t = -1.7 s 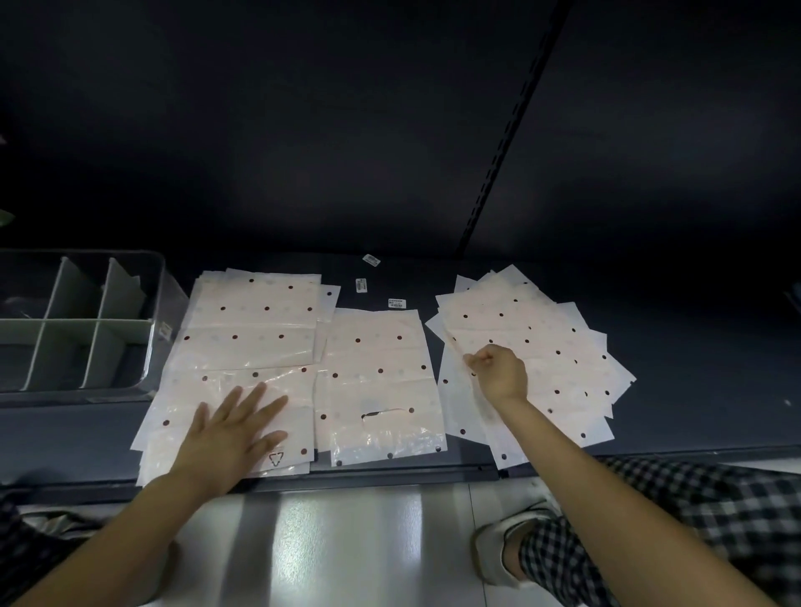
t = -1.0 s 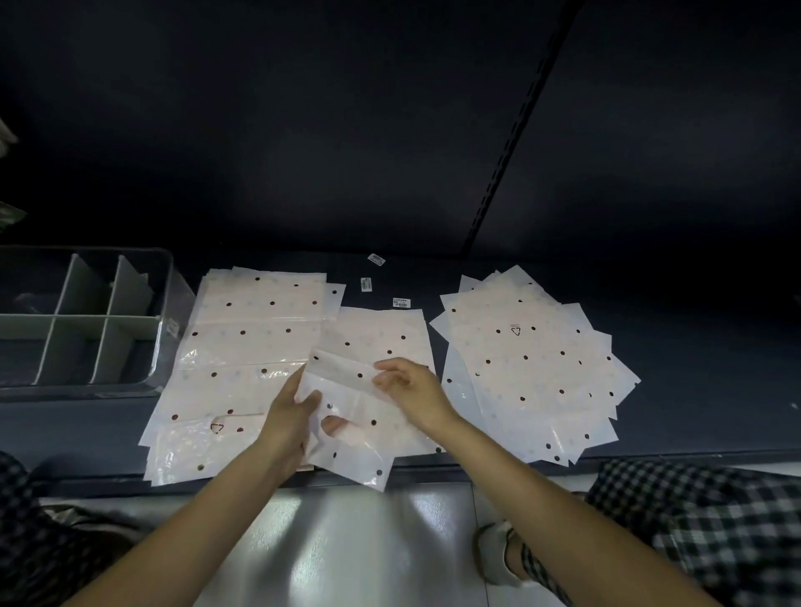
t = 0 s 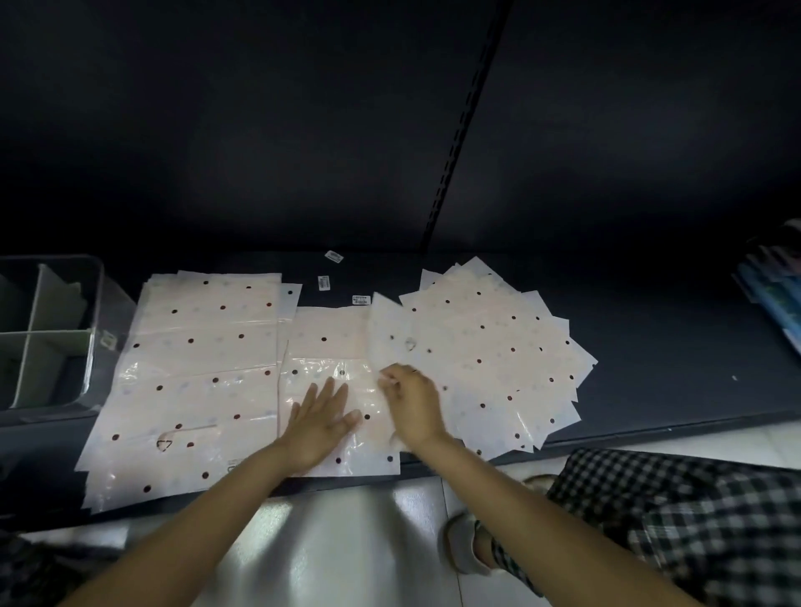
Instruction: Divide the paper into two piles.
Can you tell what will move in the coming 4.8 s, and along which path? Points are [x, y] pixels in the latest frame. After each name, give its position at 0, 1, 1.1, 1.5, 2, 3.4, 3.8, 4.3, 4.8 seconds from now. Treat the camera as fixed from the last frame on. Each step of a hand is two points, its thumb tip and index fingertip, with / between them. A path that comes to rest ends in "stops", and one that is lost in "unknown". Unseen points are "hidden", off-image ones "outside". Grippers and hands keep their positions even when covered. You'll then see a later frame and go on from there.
small pink dotted paper bag: [441, 373] [380, 384] [380, 384] [380, 384] [380, 384] hidden hidden hidden hidden
large pink dotted paper bag: [501, 357] [513, 351] [509, 346] [334, 302] [224, 382] [197, 386] stops
small pink dotted paper bag: hidden hidden hidden [514, 345] [516, 356] [352, 408] [362, 400] [365, 384] [365, 384]
large pink dotted paper bag: hidden hidden hidden hidden hidden [524, 349] [524, 349] [527, 348] [515, 334]
left hand: [358, 410]/[343, 379] [366, 431]/[359, 379] [369, 426]/[364, 383] [366, 342]/[353, 323] [165, 384]/[142, 343] [354, 453]/[345, 394] [367, 428]/[345, 376] [353, 423]/[358, 370] [364, 402]/[363, 352]
right hand: [383, 377]/[377, 377] [509, 341]/[499, 362] [503, 329]/[491, 353] [364, 336]/[350, 328] [489, 363]/[501, 355] [419, 370]/[446, 354] [394, 365]/[410, 339] [490, 355]/[502, 342] [512, 330]/[504, 334]

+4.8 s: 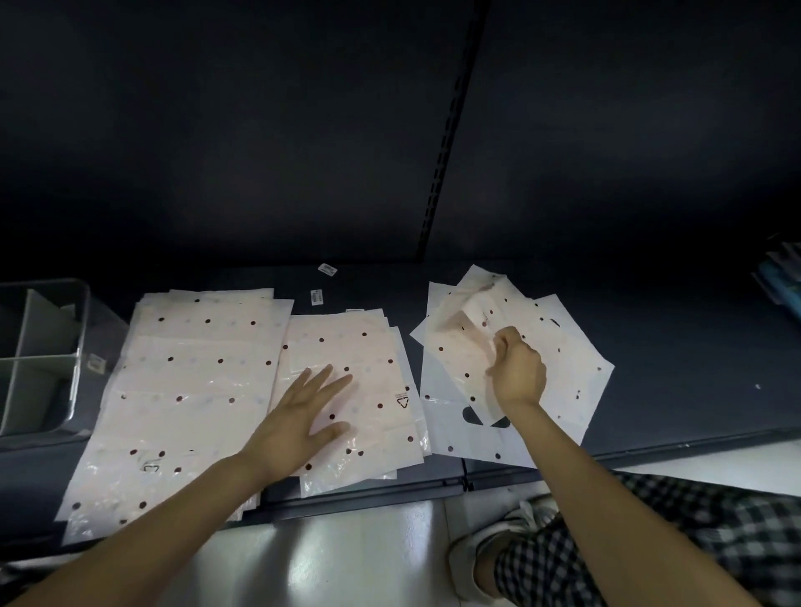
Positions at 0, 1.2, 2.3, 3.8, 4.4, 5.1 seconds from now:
large pink dotted paper bag: [511, 348] [336, 359] [199, 400] stops
small pink dotted paper bag: hidden [495, 362] [503, 359] [353, 408] hidden hidden
small pink dotted paper bag: hidden hidden hidden [490, 354] [354, 400] [353, 400]
left hand: [351, 424]/[350, 370] [283, 376]/[291, 334] [235, 455]/[222, 405] [295, 375]/[283, 338] [316, 399]/[315, 378] [305, 398]/[316, 388]
right hand: [510, 343]/[502, 347] [393, 339]/[389, 352] [489, 382]/[505, 373] [507, 365]/[505, 366] [389, 411]/[383, 400] [496, 366]/[484, 373]

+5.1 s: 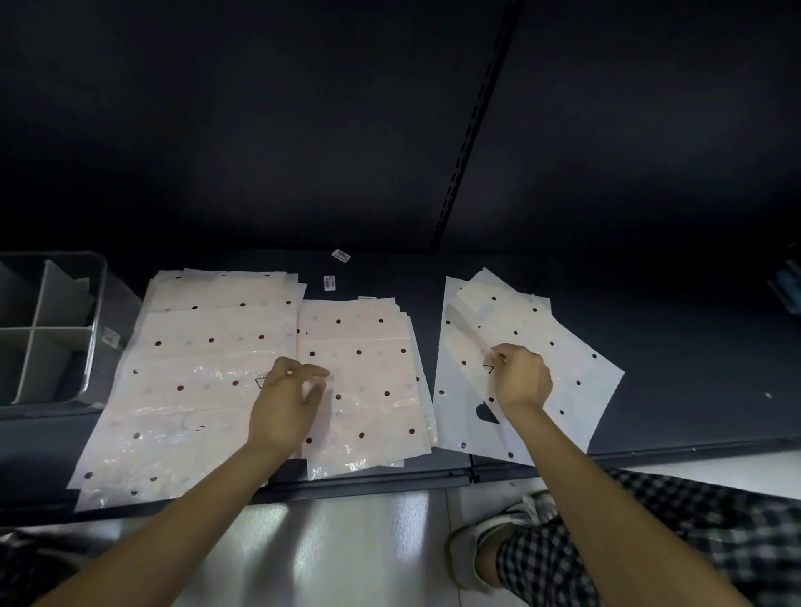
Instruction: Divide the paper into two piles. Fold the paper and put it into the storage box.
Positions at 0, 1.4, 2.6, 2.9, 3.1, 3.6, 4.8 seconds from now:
large pink dotted paper bag: [528, 363] [205, 381] [191, 367] stops
small pink dotted paper bag: hidden [527, 355] [359, 383] stops
large pink dotted paper bag: [469, 407] [469, 407] [501, 375] [500, 371] [460, 355] [118, 398] outside
left hand: [317, 383]/[328, 373] [129, 369]/[107, 324] [324, 453]/[334, 403] [328, 442]/[333, 396] [319, 394]/[322, 363] [208, 385]/[198, 373] [82, 453]/[144, 461]
right hand: [507, 361]/[495, 367] [499, 380]/[502, 369] [466, 382]/[485, 363] [493, 365]/[489, 368] [474, 333]/[467, 339] [221, 366]/[229, 368] [177, 487]/[185, 422]

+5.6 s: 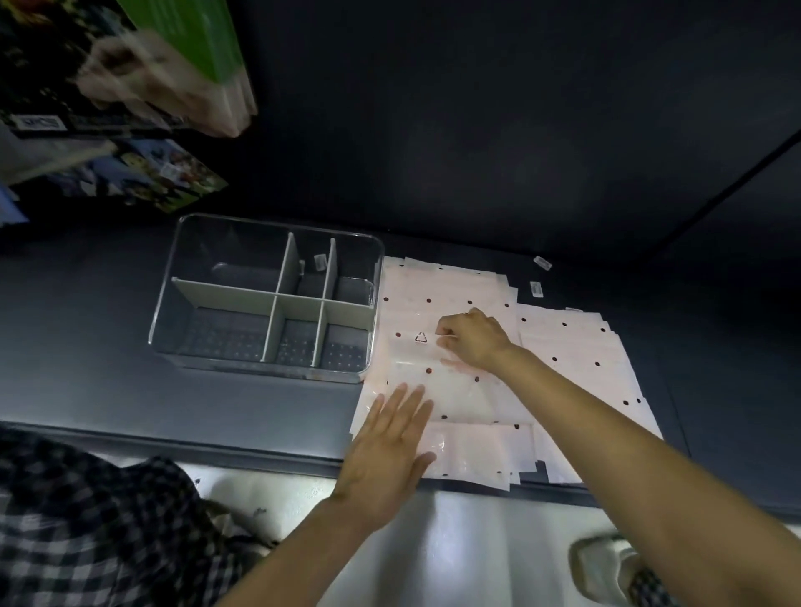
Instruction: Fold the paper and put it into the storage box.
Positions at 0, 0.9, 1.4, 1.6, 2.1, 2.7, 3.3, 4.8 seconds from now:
large pink dotted paper bag: [444, 388] [446, 398] [446, 385] [446, 373] [459, 409] [464, 402] [463, 399] [464, 436]
left hand: [432, 458]/[427, 409] [431, 471]/[427, 409] [438, 444]/[428, 401] [429, 418]/[426, 370] [418, 425]/[426, 405] [454, 436]/[452, 378] [452, 457]/[456, 403] [431, 435]/[444, 427]
right hand: [441, 333]/[441, 338] [460, 474]/[465, 408] [475, 428]/[481, 378] [495, 414]/[479, 377] [507, 417]/[511, 423] [509, 379]/[533, 398] [523, 368]/[527, 368] [456, 510]/[444, 441]

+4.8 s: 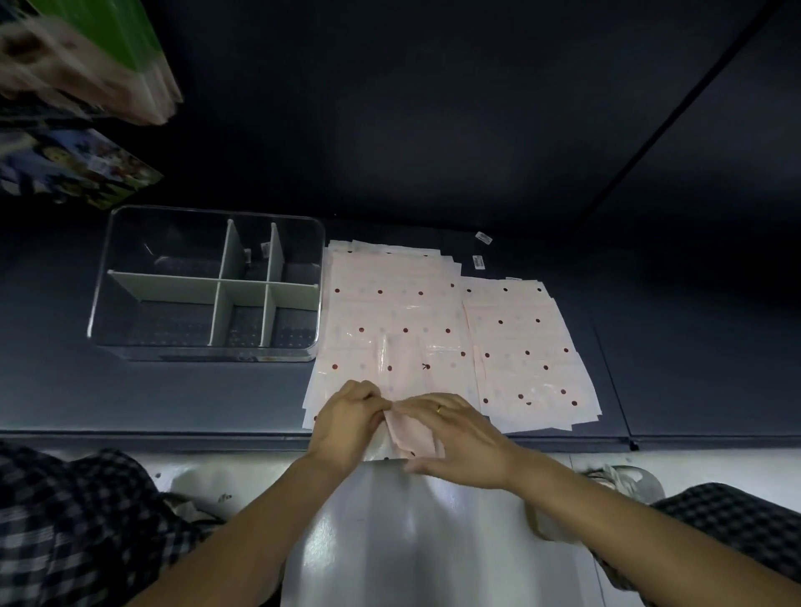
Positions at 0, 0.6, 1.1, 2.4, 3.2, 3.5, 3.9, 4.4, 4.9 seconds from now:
large pink dotted paper bag: [411, 398] [405, 377] [406, 371] [388, 379] [394, 383] [393, 374] [363, 330] [182, 266] [146, 224]
left hand: [381, 401]/[394, 394] [377, 398]/[383, 399] [376, 383]/[372, 400] [406, 454]/[414, 395] [382, 451]/[377, 395] [382, 429]/[373, 400] [339, 333]/[337, 337] [156, 287]/[156, 290] [145, 307]/[135, 295]
right hand: [402, 463]/[391, 404] [418, 412]/[411, 401] [415, 370]/[443, 383] [375, 359]/[359, 349] [393, 413]/[398, 386] [411, 386]/[398, 385] [382, 305]/[364, 298] [194, 227]/[198, 244] [147, 206]/[173, 214]

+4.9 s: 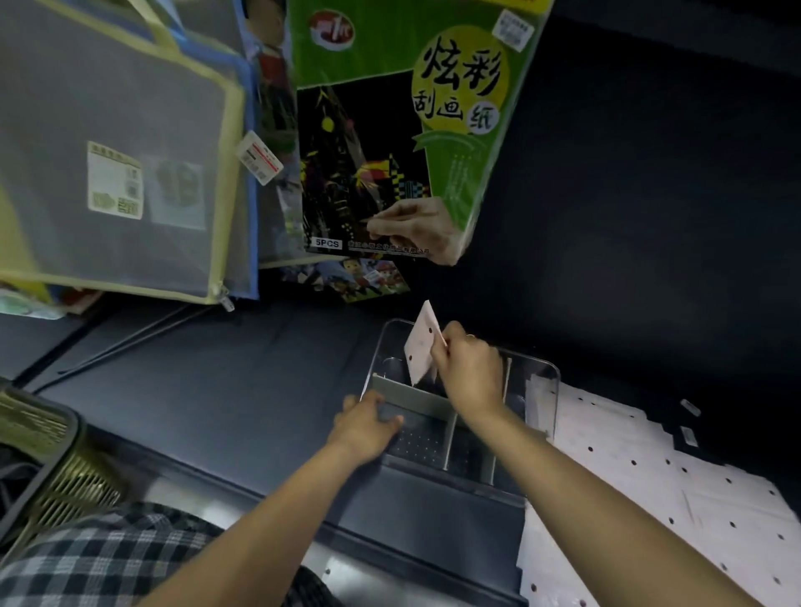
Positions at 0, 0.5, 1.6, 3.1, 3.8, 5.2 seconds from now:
large pink dotted paper bag: [607, 501] [607, 501] [607, 543] [601, 526] [614, 555] [605, 551]
large pink dotted paper bag: [423, 343] [390, 346] [396, 356] stops
left hand: [400, 414]/[382, 395] [400, 418]/[384, 399] outside/[590, 588] outside/[601, 544] outside/[583, 545] [554, 555]/[537, 523]
right hand: [438, 334]/[448, 341] [382, 348]/[391, 367] outside/[642, 595] [642, 477]/[639, 470] outside [656, 543]/[666, 554]

